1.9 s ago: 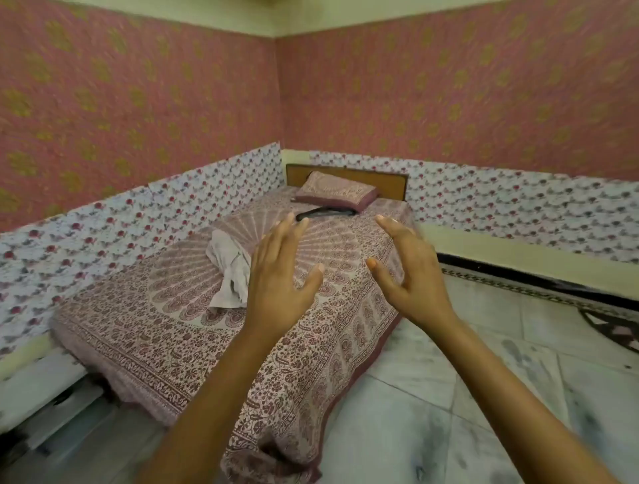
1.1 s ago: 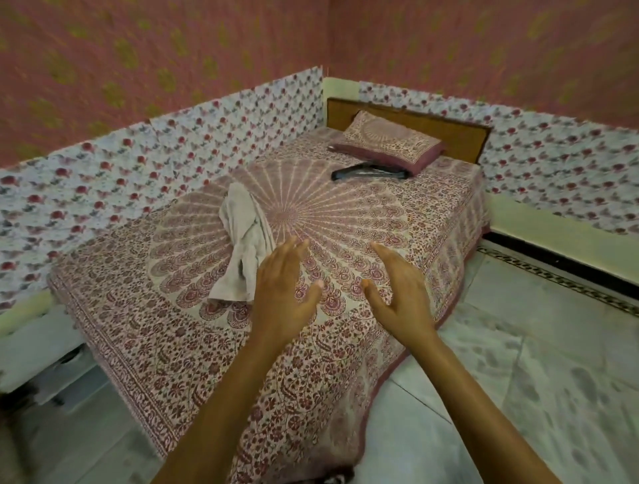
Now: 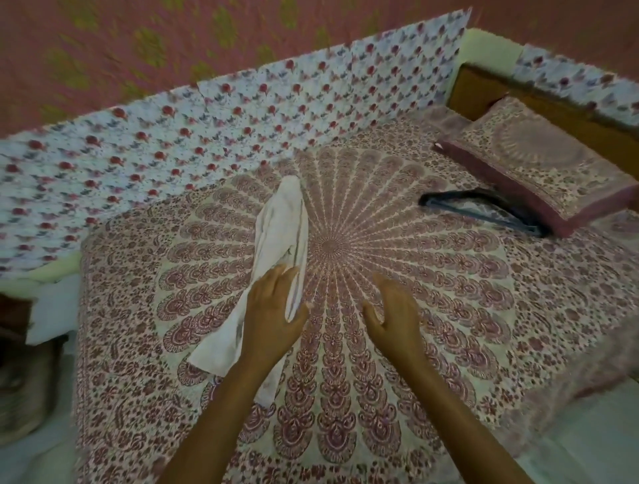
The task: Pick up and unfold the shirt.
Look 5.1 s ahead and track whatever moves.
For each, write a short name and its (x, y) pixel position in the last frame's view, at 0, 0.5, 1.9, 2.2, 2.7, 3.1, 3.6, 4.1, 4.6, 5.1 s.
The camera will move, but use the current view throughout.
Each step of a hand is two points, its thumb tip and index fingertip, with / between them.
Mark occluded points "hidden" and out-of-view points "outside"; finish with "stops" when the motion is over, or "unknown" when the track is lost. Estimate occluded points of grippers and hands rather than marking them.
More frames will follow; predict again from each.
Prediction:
white long-sleeved shirt: (275, 261) (275, 261) (281, 262) (289, 254) (303, 245) (297, 227) (281, 179) (309, 146) (328, 181) (336, 223)
left hand: (307, 299)/(297, 270) (266, 252)/(260, 237) (294, 233)/(296, 227) (280, 211)/(283, 212) (285, 197)/(274, 199) (280, 176)/(278, 175) (214, 84)/(215, 91) outside outside (278, 130)/(276, 140)
right hand: (363, 299)/(370, 273) (306, 245)/(316, 229) (292, 204)/(295, 205) (322, 207)/(320, 208) (337, 213)/(339, 209) (326, 189)/(333, 181) (360, 109)/(351, 109) outside outside (385, 118)/(389, 134)

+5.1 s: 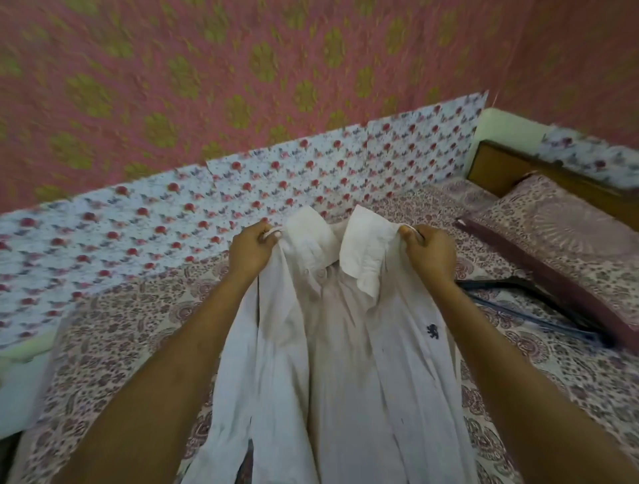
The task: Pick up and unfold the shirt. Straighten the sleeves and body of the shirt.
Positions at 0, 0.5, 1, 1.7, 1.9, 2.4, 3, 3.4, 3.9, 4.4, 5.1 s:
white long-sleeved shirt: (344, 359) (341, 317) (337, 356) (345, 384) (336, 402) (299, 420) (257, 416) (288, 403) (317, 411) (343, 406) (340, 413)
left hand: (278, 233)/(275, 244) (300, 227)/(300, 233) (314, 308)/(312, 302) (219, 423)/(218, 414) (198, 471)/(184, 459) (157, 459)/(159, 454) (93, 447)/(96, 444) (91, 466)/(102, 450) (132, 467)/(118, 453) outside outside
right hand: (408, 225)/(412, 244) (378, 221)/(378, 235) (358, 308)/(366, 295) (285, 420)/(284, 407) (253, 449)/(252, 438) (190, 470)/(191, 472) (128, 455)/(130, 459) (201, 463)/(204, 447) outside/(245, 460) outside (308, 477)/(285, 481)

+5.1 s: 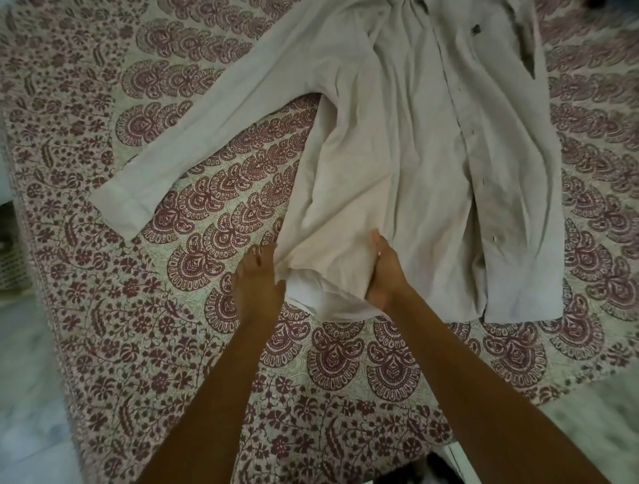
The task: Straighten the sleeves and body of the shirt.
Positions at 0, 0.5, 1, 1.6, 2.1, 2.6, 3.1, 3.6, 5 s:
white long-sleeved shirt: (419, 160) (414, 164) (411, 164) (414, 167) (410, 166) (411, 153) (418, 155) (397, 133) (391, 118)
left hand: (281, 279)/(271, 246) (259, 260)/(274, 226) (252, 281)/(260, 259) (249, 305)/(255, 290) (233, 293)/(241, 286) (267, 207)/(275, 202) (297, 84)/(297, 86) (286, 77)/(280, 69) outside
right hand: (373, 228)/(340, 233) (354, 246)/(339, 253) (417, 234)/(418, 233) (409, 289)/(423, 254) (397, 295)/(397, 282) (389, 224)/(389, 214) (397, 106)/(407, 90) (392, 72)/(397, 74) outside

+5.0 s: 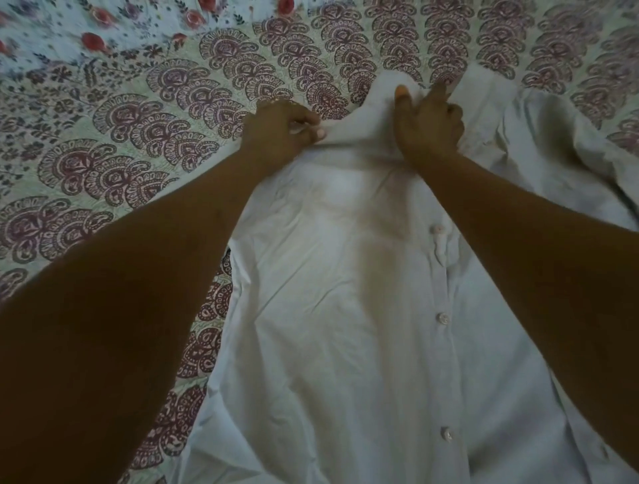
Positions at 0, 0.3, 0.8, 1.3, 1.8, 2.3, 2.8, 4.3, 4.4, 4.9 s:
white long-sleeved shirt: (419, 319) (423, 312) (422, 312) (450, 376) outside outside outside outside outside outside
left hand: (326, 129)/(320, 119) (305, 129)/(300, 124) (290, 138)/(294, 129) (214, 381)/(222, 337) outside outside outside outside outside outside
right hand: (404, 88)/(441, 82) (406, 63)/(415, 66) (379, 158)/(386, 119) (364, 426)/(381, 370) outside outside outside outside outside outside

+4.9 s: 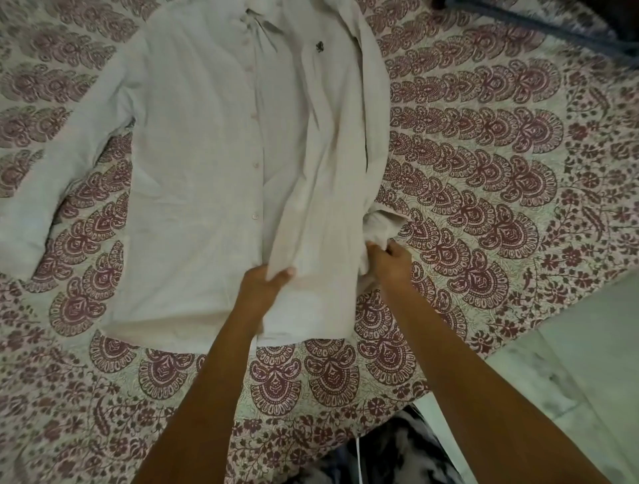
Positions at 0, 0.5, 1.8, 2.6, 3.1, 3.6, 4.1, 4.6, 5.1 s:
white long-sleeved shirt: (250, 180) (250, 175) (309, 73) (252, 161) (252, 161) (252, 161) (263, 173) (267, 171) (268, 172)
left hand: (292, 268)/(287, 265) (286, 234)/(274, 215) (486, 43)/(479, 55) unknown
right hand: (370, 245)/(371, 249) (559, 204)/(568, 200) outside unknown

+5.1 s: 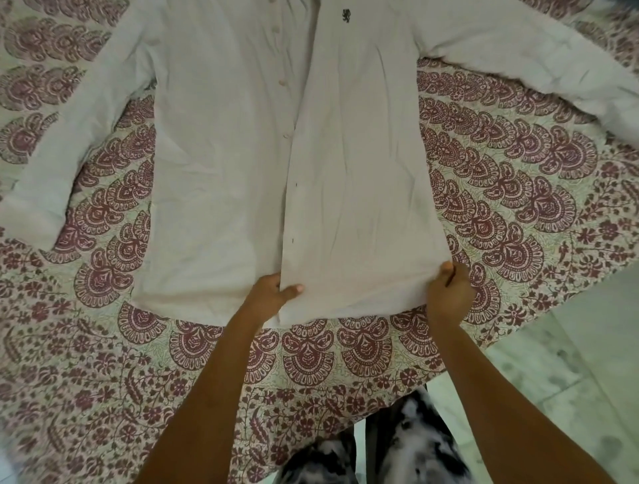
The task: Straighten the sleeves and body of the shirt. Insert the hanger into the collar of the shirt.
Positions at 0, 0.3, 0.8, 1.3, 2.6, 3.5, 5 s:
white long-sleeved shirt: (290, 145) (290, 147) (295, 161) (295, 161) (293, 115) (292, 102) (292, 102)
left hand: (303, 284)/(299, 278) (298, 306)/(281, 306) (290, 156)/(284, 159) (268, 7)/(277, 8) (265, 10)/outside (389, 48)/(386, 1) outside
right hand: (452, 264)/(445, 270) (446, 274)/(446, 274) (417, 161)/(428, 153) (357, 20)/(357, 8) (298, 28)/(295, 4) (473, 57)/(500, 10) outside

